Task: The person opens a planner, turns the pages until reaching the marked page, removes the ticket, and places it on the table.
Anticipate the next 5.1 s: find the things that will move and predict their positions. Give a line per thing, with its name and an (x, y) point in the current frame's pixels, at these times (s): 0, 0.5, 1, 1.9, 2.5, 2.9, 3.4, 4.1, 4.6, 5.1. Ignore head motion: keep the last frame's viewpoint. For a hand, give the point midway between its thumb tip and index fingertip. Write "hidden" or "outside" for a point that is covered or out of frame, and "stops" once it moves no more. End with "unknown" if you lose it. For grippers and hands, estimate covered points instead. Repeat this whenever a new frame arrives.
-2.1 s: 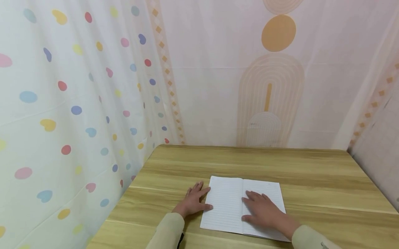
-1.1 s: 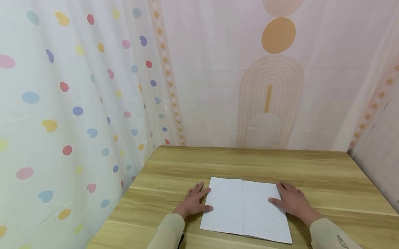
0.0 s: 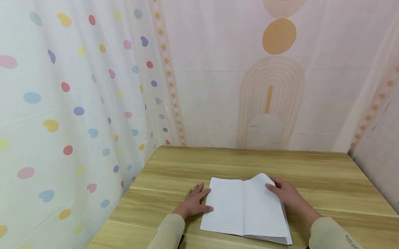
right hand: (257, 180) (252, 171) (235, 184) (232, 209) (264, 191) (264, 191) (263, 192) (259, 188) (258, 176) (251, 174)

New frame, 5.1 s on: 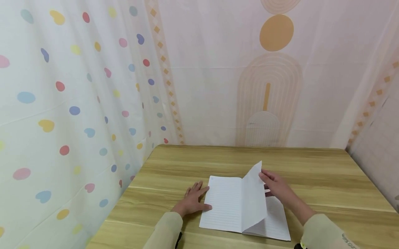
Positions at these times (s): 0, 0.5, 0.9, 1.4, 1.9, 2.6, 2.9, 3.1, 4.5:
right hand: (249, 172) (232, 183) (226, 210) (232, 205) (258, 191) (262, 189) (262, 190) (263, 189) (253, 173)

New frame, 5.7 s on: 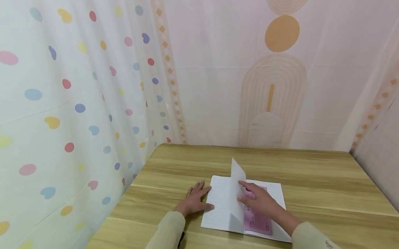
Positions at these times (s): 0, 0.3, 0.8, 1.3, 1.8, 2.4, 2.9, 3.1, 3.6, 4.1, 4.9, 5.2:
pink paper ticket: (257, 214) (257, 214) (257, 214) (257, 208) (263, 205) (264, 206) (266, 205) (267, 205) (271, 204) (270, 204) (288, 202) (305, 203)
right hand: (229, 187) (223, 200) (223, 208) (246, 195) (261, 189) (265, 190) (266, 191) (267, 190) (271, 190) (268, 190) (282, 181) (298, 182)

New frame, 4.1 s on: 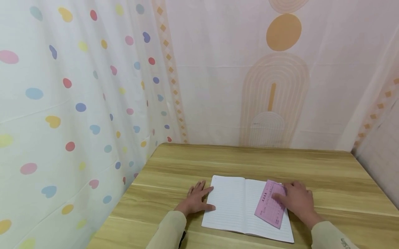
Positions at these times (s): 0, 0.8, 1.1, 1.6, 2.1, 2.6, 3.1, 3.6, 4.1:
pink paper ticket: (271, 203) (290, 201) (306, 202) (318, 205) stops
right hand: (269, 190) (283, 181) (299, 181) (310, 183) (297, 179) (272, 183) (267, 195) (269, 199) (269, 199)

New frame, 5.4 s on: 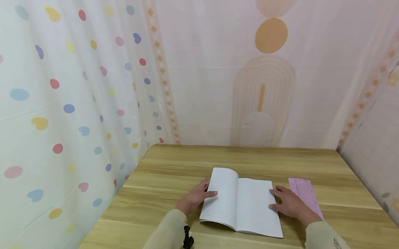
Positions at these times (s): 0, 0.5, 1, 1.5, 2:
white lined notebook with light blue cover: (237, 204) (237, 203) (238, 203) (248, 204) (258, 205)
left hand: (203, 183) (197, 179) (202, 175) (224, 176) (243, 208)

